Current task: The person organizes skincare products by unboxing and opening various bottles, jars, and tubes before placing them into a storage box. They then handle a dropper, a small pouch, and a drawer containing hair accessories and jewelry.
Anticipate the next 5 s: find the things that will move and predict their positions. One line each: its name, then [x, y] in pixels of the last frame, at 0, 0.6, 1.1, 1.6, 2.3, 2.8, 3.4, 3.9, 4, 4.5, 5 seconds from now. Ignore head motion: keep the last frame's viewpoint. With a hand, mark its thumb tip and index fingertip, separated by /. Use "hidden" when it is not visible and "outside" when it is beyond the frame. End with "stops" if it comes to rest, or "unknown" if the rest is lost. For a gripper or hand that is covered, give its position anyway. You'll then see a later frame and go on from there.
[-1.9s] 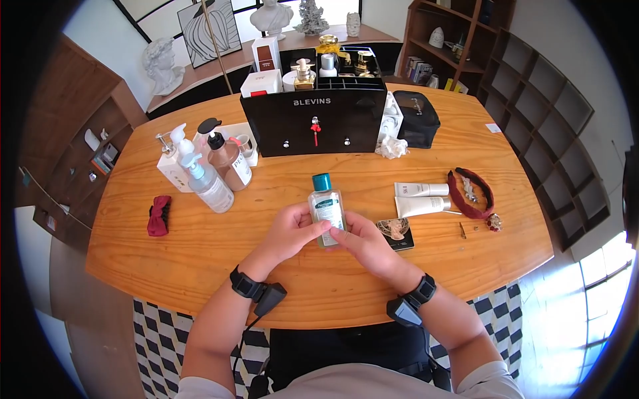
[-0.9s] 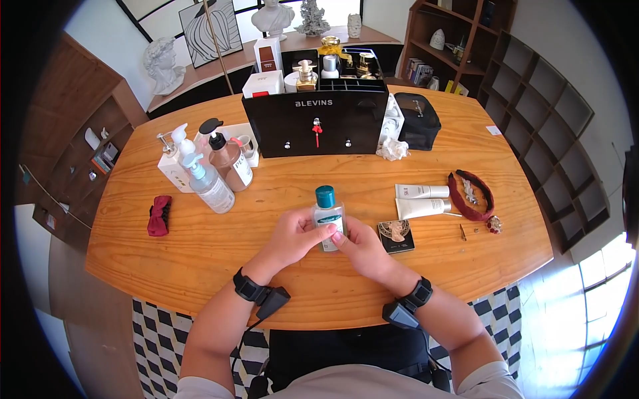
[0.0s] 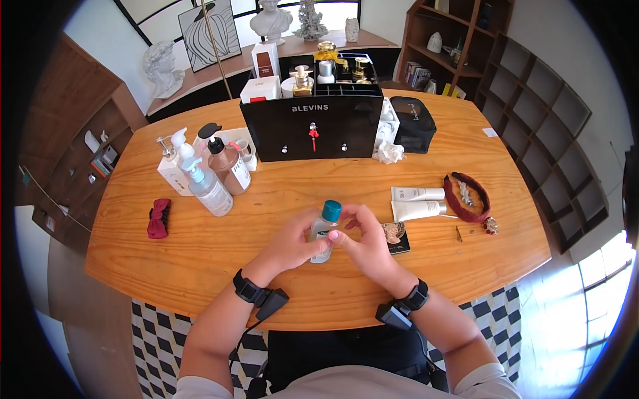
small clear bottle with teal flip cap: [323, 232] [327, 229] [333, 221] [334, 222] [336, 226] [335, 227] [335, 224] [342, 229] [341, 231] [341, 243] [345, 241]
left hand: [332, 239]/[336, 222] [334, 247]/[337, 220] [342, 242]/[332, 219] [337, 238]/[332, 212] [336, 242]/[334, 217] [337, 242]/[336, 217] [337, 239]/[337, 215] [344, 242]/[344, 219] [342, 243]/[346, 223] [336, 248]/[351, 239] [345, 253]/[352, 240]
right hand: [328, 236]/[338, 213] [324, 242]/[336, 214] [338, 221]/[342, 207] [360, 211]/[360, 198] [364, 214]/[364, 210] [366, 213]/[366, 212] [375, 198]/[359, 202] [355, 212]/[347, 208] [357, 212]/[346, 206] [364, 217]/[341, 212] [362, 221]/[342, 208]

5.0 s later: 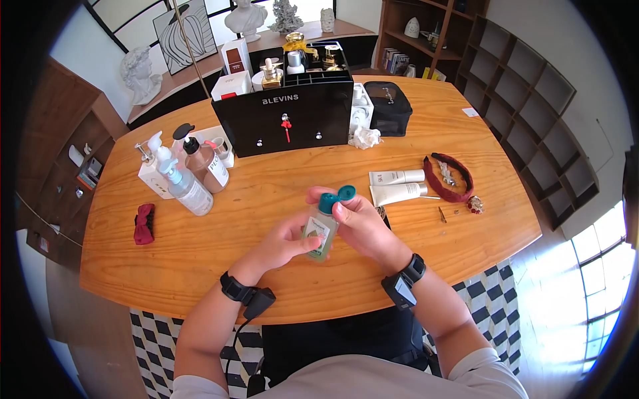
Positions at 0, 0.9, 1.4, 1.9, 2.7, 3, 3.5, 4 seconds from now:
small clear bottle with teal flip cap: [321, 228] [293, 201] [304, 216] stops
left hand: [321, 241]/[329, 227] [296, 203]/[299, 187] [306, 211]/[318, 207] [308, 212]/[320, 209] [305, 221]/[314, 206] stops
right hand: [334, 207]/[316, 195] [310, 215]/[311, 197] [305, 226]/[301, 225] [306, 224]/[303, 230] [301, 230]/[296, 218] [303, 230]/[304, 224] stops

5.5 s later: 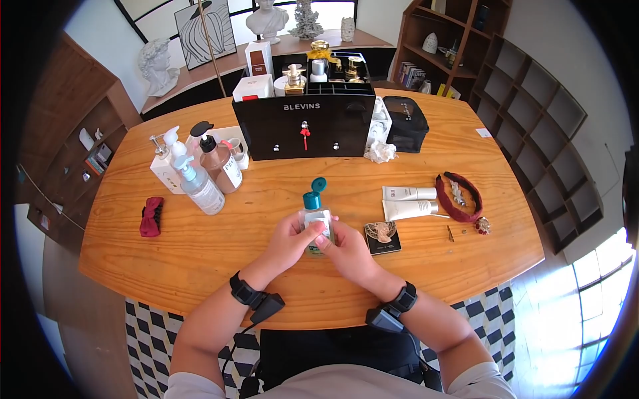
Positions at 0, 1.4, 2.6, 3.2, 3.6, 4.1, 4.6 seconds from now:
small clear bottle with teal flip cap: [316, 222] [316, 222] [336, 286] [323, 226] [324, 228] [323, 230] [325, 218]
left hand: [322, 222]/[330, 215] [319, 222]/[329, 215] [301, 227]/[327, 221] [323, 222]/[330, 215] [322, 223]/[332, 221] [320, 219]/[332, 220] [316, 218]/[332, 205]
right hand: [316, 237]/[316, 232] [315, 238]/[314, 229] [324, 280]/[327, 251] [325, 228]/[340, 196] [329, 228]/[335, 194] [328, 227]/[333, 200] [325, 227]/[330, 202]

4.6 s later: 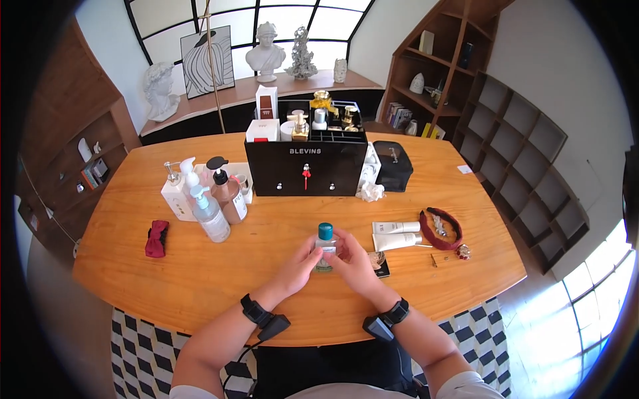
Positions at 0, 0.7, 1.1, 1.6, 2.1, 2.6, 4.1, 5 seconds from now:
small clear bottle with teal flip cap: [326, 247] [386, 127] hidden hidden hidden hidden hidden hidden
cream tube with silver cap: [396, 240] [396, 240] [396, 240] [396, 240] [389, 242] [398, 223] [303, 227] [315, 241]
left hand: [319, 246]/[331, 236] [319, 256]/[324, 231] [315, 253]/[320, 228] [324, 255]/[325, 254] [322, 256]/[322, 256] [323, 256]/[323, 255] [307, 235]/[314, 228] [316, 251]/[314, 237]
right hand: [326, 254]/[329, 234] [384, 130]/[395, 124] [369, 143]/[371, 138] [400, 182]/[409, 187] [391, 251]/[386, 237] [397, 219]/[398, 213] [333, 236]/[333, 230] [335, 234]/[341, 232]

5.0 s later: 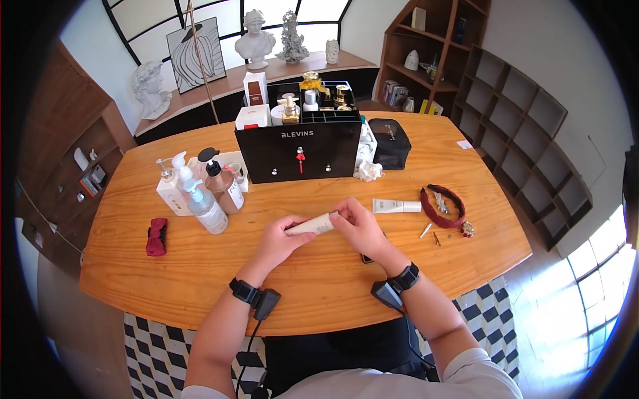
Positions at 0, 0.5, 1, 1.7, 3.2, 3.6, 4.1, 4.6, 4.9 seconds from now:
cream tube with silver cap: [313, 225] [383, 122] [328, 67] [331, 78] stops
white SK-II tube with white cap: [396, 205] [396, 205] [396, 205] [396, 205] [340, 206] [328, 223] stops
left hand: [314, 236]/[311, 221] [294, 213]/[294, 213] [308, 227]/[296, 237] [308, 226]/[297, 237] [295, 221]/[298, 228] [306, 225]/[303, 234] [303, 227]/[300, 236] [310, 230]/[315, 239] [309, 228]/[314, 238]
right hand: [332, 217]/[338, 215] [414, 122]/[420, 124] [331, 55]/[339, 52] [330, 69]/[334, 67] [366, 211]/[367, 196] [354, 222]/[352, 210] [355, 220]/[351, 210] [356, 220]/[357, 200] [359, 228]/[348, 212]

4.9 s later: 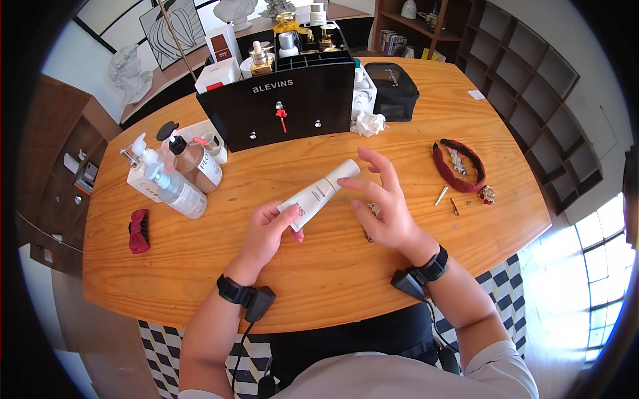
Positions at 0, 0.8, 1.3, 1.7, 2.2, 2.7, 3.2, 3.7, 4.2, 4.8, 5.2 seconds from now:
white SK-II tube with white cap: [318, 195] [318, 196] [318, 196] [319, 196] [317, 191] [317, 189] [338, 199] [329, 191] [330, 190] [326, 194] [324, 192]
left hand: [294, 206]/[303, 218] [293, 207]/[304, 216] [293, 207]/[304, 216] [294, 207]/[304, 217] [290, 204]/[302, 212] [291, 203]/[302, 212] [304, 217]/[298, 212] [306, 214]/[291, 187] [302, 210]/[292, 192] [296, 204]/[293, 194] [293, 201]/[291, 191]
right hand: [360, 202]/[343, 183] [362, 202]/[340, 190] [363, 203]/[341, 192] [360, 204]/[339, 193] [391, 173]/[368, 161] [383, 170]/[382, 178] [376, 167]/[359, 179] [363, 187]/[360, 167] [363, 181]/[363, 163] [360, 189]/[360, 179] [358, 186]/[357, 171]

